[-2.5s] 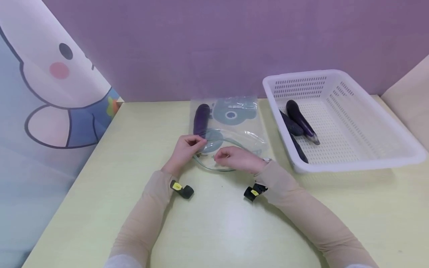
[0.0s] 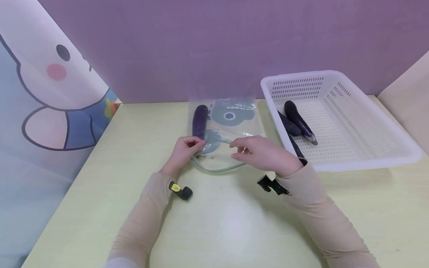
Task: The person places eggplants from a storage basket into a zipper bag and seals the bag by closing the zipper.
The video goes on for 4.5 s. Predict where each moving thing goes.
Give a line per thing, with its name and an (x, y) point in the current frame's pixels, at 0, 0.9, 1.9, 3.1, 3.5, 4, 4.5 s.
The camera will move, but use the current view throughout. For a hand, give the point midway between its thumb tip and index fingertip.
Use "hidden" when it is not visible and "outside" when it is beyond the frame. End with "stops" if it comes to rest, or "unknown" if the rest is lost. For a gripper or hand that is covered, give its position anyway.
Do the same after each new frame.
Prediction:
right hand: (230, 152) (239, 143) (260, 128) (282, 114) (291, 107) (298, 105) (300, 113)

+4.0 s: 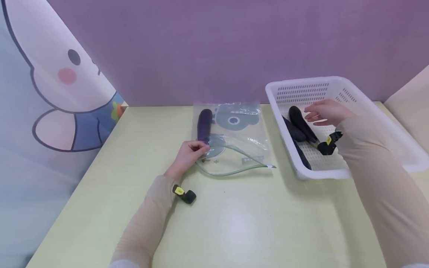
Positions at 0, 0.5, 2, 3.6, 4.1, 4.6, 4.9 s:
glossy purple eggplant: (302, 125) (302, 125) (302, 125) (301, 125) (303, 124) (304, 121) (308, 116)
right hand: (303, 110) (304, 117) (300, 123) (301, 126) (303, 126) (305, 124) (307, 119)

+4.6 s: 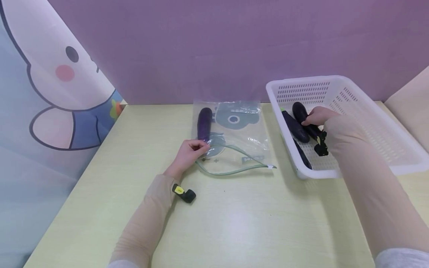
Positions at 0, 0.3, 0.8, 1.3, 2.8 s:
glossy purple eggplant: (306, 121) (310, 115) (313, 109) (310, 106) hidden
right hand: (306, 123) (308, 119) (307, 108) (306, 102) unknown

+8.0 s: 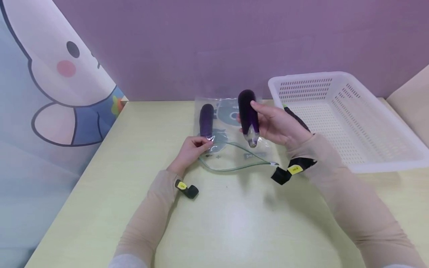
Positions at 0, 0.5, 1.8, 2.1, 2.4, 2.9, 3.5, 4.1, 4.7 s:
glossy purple eggplant: (249, 117) (236, 135) (234, 166) (234, 172) (233, 172) (230, 166) (227, 159) (225, 152) (224, 146)
right hand: (244, 104) (232, 120) (226, 152) (225, 158) (225, 161) (223, 158) (223, 149) (223, 144) (224, 139)

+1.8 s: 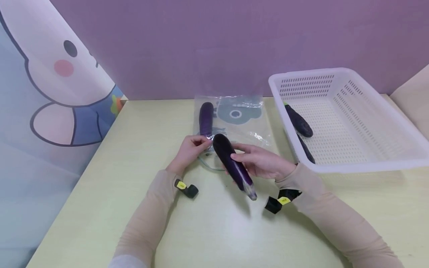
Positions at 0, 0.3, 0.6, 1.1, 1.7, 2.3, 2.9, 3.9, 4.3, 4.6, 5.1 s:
glossy purple eggplant: (233, 165) (234, 171) (233, 171) (230, 166) (227, 159) (224, 151) (224, 145) (221, 140) (219, 137) (219, 134) (217, 129)
right hand: (226, 151) (225, 158) (225, 160) (223, 157) (223, 148) (223, 143) (224, 138) (221, 132) (218, 130) (217, 128) (214, 122)

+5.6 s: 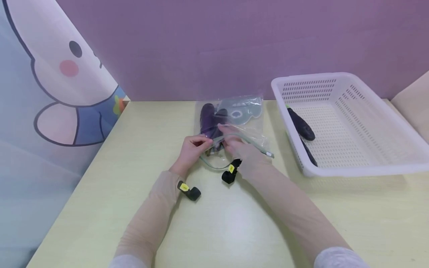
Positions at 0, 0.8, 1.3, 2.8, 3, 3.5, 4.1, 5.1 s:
right hand: (216, 124) (213, 126) (211, 127) (214, 141) (215, 142) (220, 146) (225, 158) (236, 160)

